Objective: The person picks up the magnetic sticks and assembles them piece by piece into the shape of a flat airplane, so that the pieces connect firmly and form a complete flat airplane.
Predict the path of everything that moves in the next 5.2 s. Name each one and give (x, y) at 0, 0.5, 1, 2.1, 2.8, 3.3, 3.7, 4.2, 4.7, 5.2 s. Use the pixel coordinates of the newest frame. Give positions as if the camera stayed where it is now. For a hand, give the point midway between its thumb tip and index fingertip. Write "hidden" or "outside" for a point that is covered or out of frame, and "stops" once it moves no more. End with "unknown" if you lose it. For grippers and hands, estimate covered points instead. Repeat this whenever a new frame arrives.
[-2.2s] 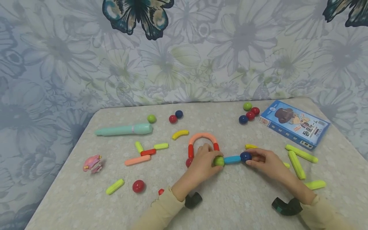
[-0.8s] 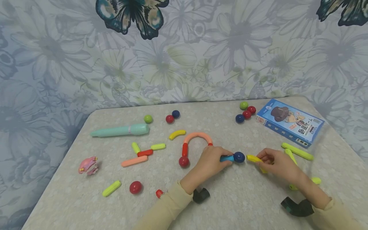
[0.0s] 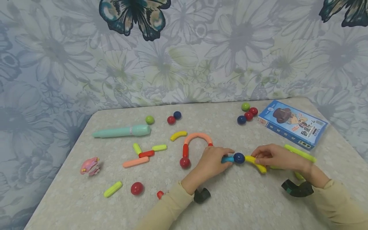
dark blue magnetic ball: (241, 120) (241, 120) (244, 123) (270, 180) (265, 178) stops
long lime magnetic stick: (311, 183) (311, 183) (311, 183) (311, 183) (311, 183) (311, 183) (311, 183) (311, 183) (311, 183) (308, 190)
left hand: (230, 158) (236, 158) (236, 158) (243, 159) (243, 158) (209, 160) stops
right hand: (248, 160) (244, 127) (238, 124) (264, 177) (260, 173) (258, 173) (259, 173) (261, 174) (304, 174) (307, 192)

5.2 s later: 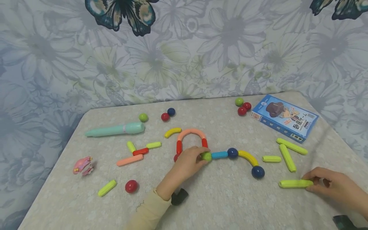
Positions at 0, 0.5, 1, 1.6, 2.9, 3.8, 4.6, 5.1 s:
long lime magnetic stick: (296, 184) (269, 186) (261, 187) (248, 187) (238, 175) stops
left hand: (204, 157) (224, 170) (231, 183) (233, 187) (224, 177) (223, 176) unknown
right hand: (299, 185) (274, 187) (264, 189) (255, 185) (250, 171) (243, 173) (242, 175) (242, 175)

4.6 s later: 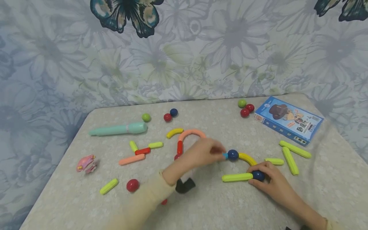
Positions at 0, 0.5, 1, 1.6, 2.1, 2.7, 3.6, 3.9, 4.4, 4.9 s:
red magnetic ball: (245, 113) (245, 113) (243, 113) (228, 131) (213, 181) stops
right hand: (243, 176) (243, 177) (243, 177) (242, 177) (244, 176) (242, 177) (232, 180) stops

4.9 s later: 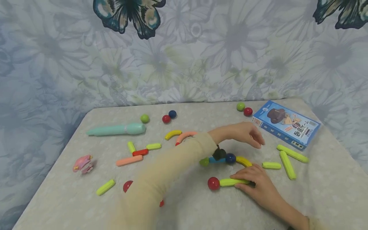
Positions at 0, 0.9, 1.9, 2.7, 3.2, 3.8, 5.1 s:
long lime magnetic stick: (235, 183) (233, 182) (233, 183) (232, 183) (227, 185) (227, 185) (233, 171)
red magnetic ball: (214, 183) (214, 183) (214, 183) (214, 183) (207, 187) (205, 178) (205, 178)
short lime magnetic stick: (272, 165) (262, 152) (201, 173) (203, 172) (202, 171) (201, 163) (201, 163)
left hand: (254, 145) (254, 152) (198, 172) (200, 171) (200, 172) (167, 168) (155, 192)
right hand: (228, 181) (227, 182) (228, 182) (227, 183) (224, 186) (225, 185) (234, 172)

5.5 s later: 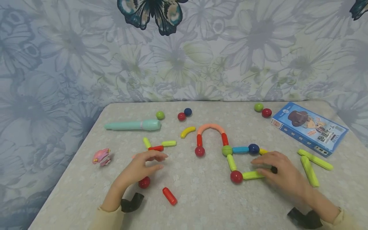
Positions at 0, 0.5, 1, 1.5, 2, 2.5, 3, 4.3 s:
short lime magnetic stick: (169, 144) (169, 144) (169, 144) (169, 144) (170, 144) (183, 149) (187, 152) (188, 153)
left hand: (161, 162) (148, 152) (140, 158) (136, 153) (164, 143) (178, 149) (185, 153) (174, 115)
right hand: (248, 166) (203, 139) (194, 138) (193, 139) (192, 141) (192, 140) (192, 139) (188, 154)

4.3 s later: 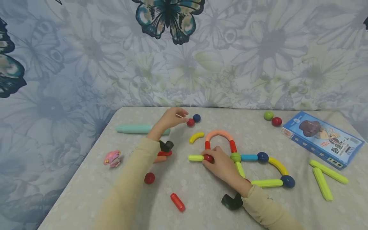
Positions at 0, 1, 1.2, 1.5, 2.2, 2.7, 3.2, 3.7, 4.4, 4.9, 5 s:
red magnetic ball: (190, 123) (179, 153) (182, 155) (184, 156) stops
yellow curved magnetic stick: (196, 136) (196, 136) (196, 136) (196, 136) (196, 136) (196, 136) (194, 134) (168, 158) (173, 161) stops
left hand: (183, 119) (176, 153) (179, 155) (180, 155) (180, 156) (181, 135) (188, 134) (166, 156) (171, 161) stops
right hand: (197, 158) (198, 158) (198, 158) (198, 158) (189, 157) (188, 156) (188, 158) (189, 157) (188, 156) (177, 156) (175, 157)

